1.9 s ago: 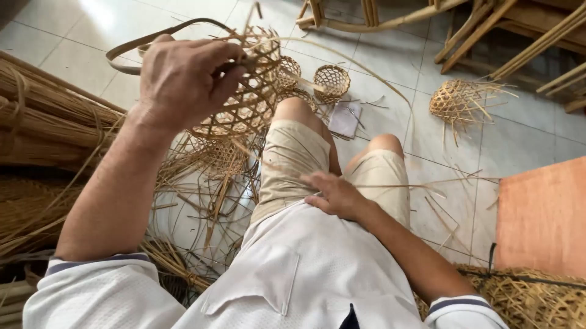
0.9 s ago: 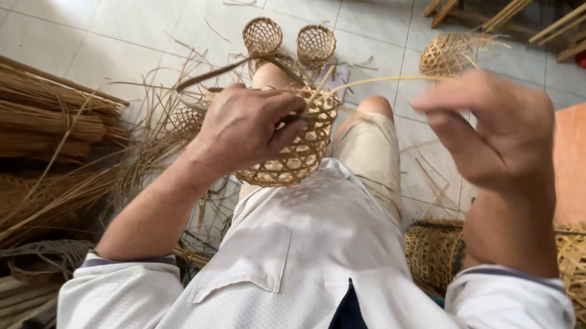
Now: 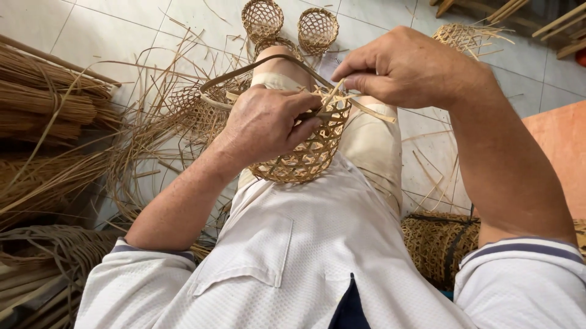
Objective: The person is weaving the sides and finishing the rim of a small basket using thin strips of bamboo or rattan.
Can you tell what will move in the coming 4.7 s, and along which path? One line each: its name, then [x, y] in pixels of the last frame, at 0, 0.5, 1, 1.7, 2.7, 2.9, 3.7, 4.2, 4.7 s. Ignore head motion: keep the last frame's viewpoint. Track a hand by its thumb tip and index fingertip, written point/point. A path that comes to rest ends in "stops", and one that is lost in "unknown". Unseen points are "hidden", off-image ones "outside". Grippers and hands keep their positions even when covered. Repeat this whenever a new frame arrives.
thin pale bamboo binding strip: [343, 82] [340, 90] [339, 88] [330, 102] [329, 102] [329, 104] [325, 100] [323, 107] [350, 95]
right hand: [355, 86]/[339, 80] [352, 97]/[336, 88] [355, 85]/[332, 82] [341, 108]/[321, 93] [340, 94]/[330, 93] [341, 98]/[337, 95] [335, 102]/[331, 99] [368, 135]/[326, 108] [330, 111]/[329, 102]

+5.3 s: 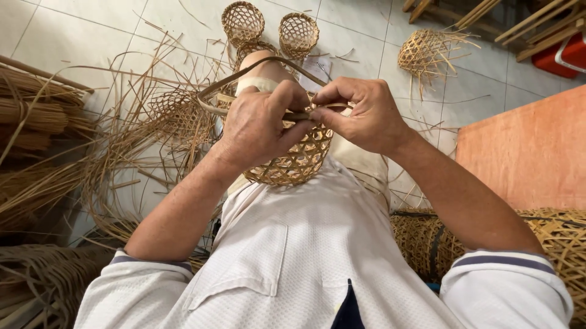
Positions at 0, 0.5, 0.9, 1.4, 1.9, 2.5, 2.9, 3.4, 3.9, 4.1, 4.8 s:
thin pale bamboo binding strip: [331, 105] [338, 106] [320, 96] [321, 105] [376, 148] [379, 151] [377, 162] [382, 163] [372, 158] [381, 171] [347, 127]
left hand: [311, 119]/[297, 101] [322, 120]/[308, 102] [314, 120]/[307, 101] [311, 123]/[311, 109] [310, 126]/[310, 112] [310, 128]/[314, 115] [306, 125]/[310, 114] [311, 119]/[315, 113] [306, 120]/[302, 109] [310, 127]/[307, 112] [311, 125]/[306, 115]
right hand: [314, 116]/[314, 105] [319, 118]/[325, 111] [306, 70]/[292, 63] [328, 113]/[330, 113] [338, 111]/[333, 113] [334, 116]/[340, 114] [338, 123]/[327, 113] [331, 124]/[331, 115] [325, 124]/[324, 110] [324, 130]/[325, 116] [323, 127]/[327, 114]

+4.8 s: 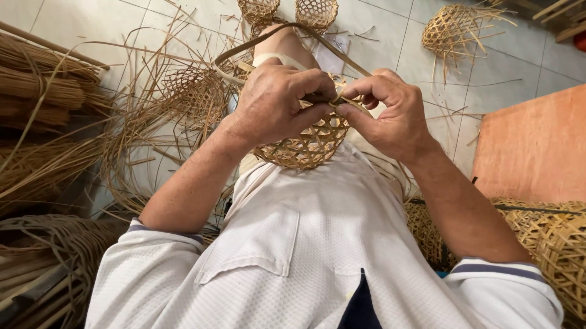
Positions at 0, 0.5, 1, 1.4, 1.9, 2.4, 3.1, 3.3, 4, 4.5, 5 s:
small woven basket with loose rim hoop: [300, 127] [303, 126] [305, 127] [304, 127] [306, 125] [307, 125] [309, 128] [309, 127] [311, 128] stops
thin pale bamboo binding strip: [366, 111] [370, 112] [366, 112] [353, 112] [405, 159] [411, 152] [372, 109] [373, 110] [423, 129] [417, 115] [432, 126]
left hand: [329, 108]/[324, 98] [333, 114]/[328, 99] [337, 111]/[328, 101] [336, 111]/[346, 91] [343, 130]/[338, 95] [339, 110]/[338, 95] [340, 128]/[345, 97] [328, 122]/[349, 94] [331, 117]/[338, 85] [333, 120]/[330, 98] [332, 118]/[333, 97]
right hand: [340, 111]/[345, 98] [339, 112]/[345, 101] [343, 106]/[344, 102] [344, 102]/[343, 110] [347, 105]/[353, 107] [356, 101]/[364, 100] [352, 120]/[344, 106] [350, 119]/[348, 108] [352, 102]/[354, 100] [360, 105]/[361, 100] [356, 94]/[352, 103]

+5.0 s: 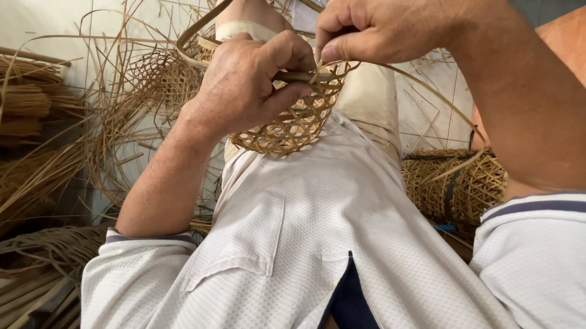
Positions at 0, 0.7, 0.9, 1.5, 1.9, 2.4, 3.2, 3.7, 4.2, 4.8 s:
thin pale bamboo binding strip: [421, 84] [414, 96] [313, 79] [333, 58] [377, 76] [371, 105] [372, 101] [319, 92] [305, 87] [319, 77]
left hand: [306, 89]/[303, 65] [306, 95]/[294, 79] [289, 84]/[298, 64] [292, 85]/[301, 51] [292, 94]/[293, 91] [291, 96]/[294, 93] [295, 104]/[295, 98] [295, 97]/[298, 72] [294, 96]/[300, 71] [289, 89]/[308, 59]
right hand: [331, 57]/[329, 69] [326, 79]/[330, 75] [317, 79]/[330, 76] [331, 88]/[319, 57] [310, 69]/[304, 83] [312, 82]/[303, 76] [316, 86]/[318, 102] [315, 83]/[307, 72] [309, 90]/[307, 85] [335, 81]/[331, 70]

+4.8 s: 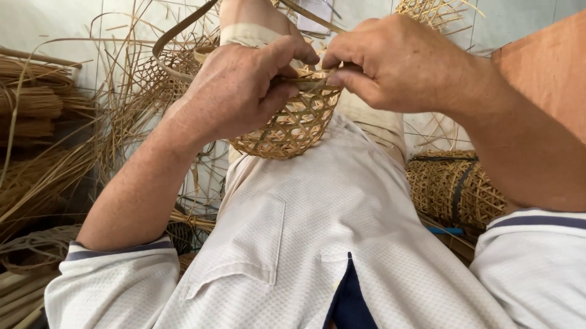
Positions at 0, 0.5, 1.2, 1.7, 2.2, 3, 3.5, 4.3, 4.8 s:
thin pale bamboo binding strip: [320, 75] [314, 57] [400, 66] [389, 103] [398, 101] [406, 97] [408, 102] [326, 61] [325, 60]
left hand: [289, 88]/[308, 57] [308, 92]/[308, 41] [303, 86]/[299, 68] [301, 83]/[298, 63] [301, 79]/[295, 61] [312, 74]/[288, 39] [319, 75]/[305, 41] [321, 80]/[303, 71] [323, 82]/[304, 55]
right hand: [337, 80]/[333, 68] [329, 49]/[327, 55] [327, 51]/[317, 47] [319, 60]/[317, 45] [311, 86]/[320, 56] [314, 72]/[333, 67] [317, 84]/[334, 61] [320, 85]/[326, 66] [316, 76]/[334, 63]

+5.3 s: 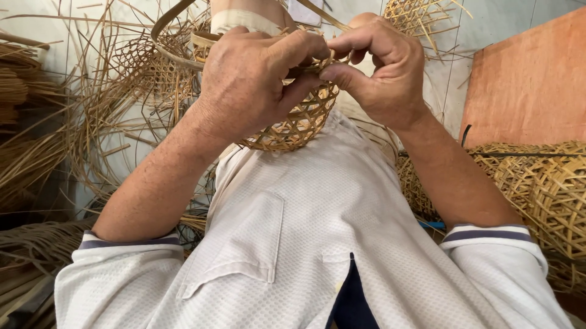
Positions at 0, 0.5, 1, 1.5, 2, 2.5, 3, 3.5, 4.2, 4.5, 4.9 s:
thin pale bamboo binding strip: [328, 58] [328, 58] [331, 58] [331, 56] [332, 63] [334, 66] [334, 67] [346, 69] [338, 60] [333, 62] [351, 60]
left hand: [327, 73]/[319, 50] [321, 74]/[316, 68] [321, 72]/[321, 64] [313, 73]/[327, 60] [316, 76]/[325, 67] [325, 80]/[329, 70] [324, 75]/[324, 67] [319, 88]/[339, 62] [314, 80]/[341, 42] [314, 77]/[335, 46] [317, 75]/[329, 52]
right hand: [317, 78]/[332, 56] [337, 71]/[326, 49] [328, 67]/[332, 57] [326, 70]/[331, 59] [329, 73]/[338, 72] [334, 77]/[339, 72] [335, 75]/[342, 76] [363, 75]/[366, 73] [345, 45]/[358, 54] [342, 43]/[358, 54] [343, 57]/[347, 48]

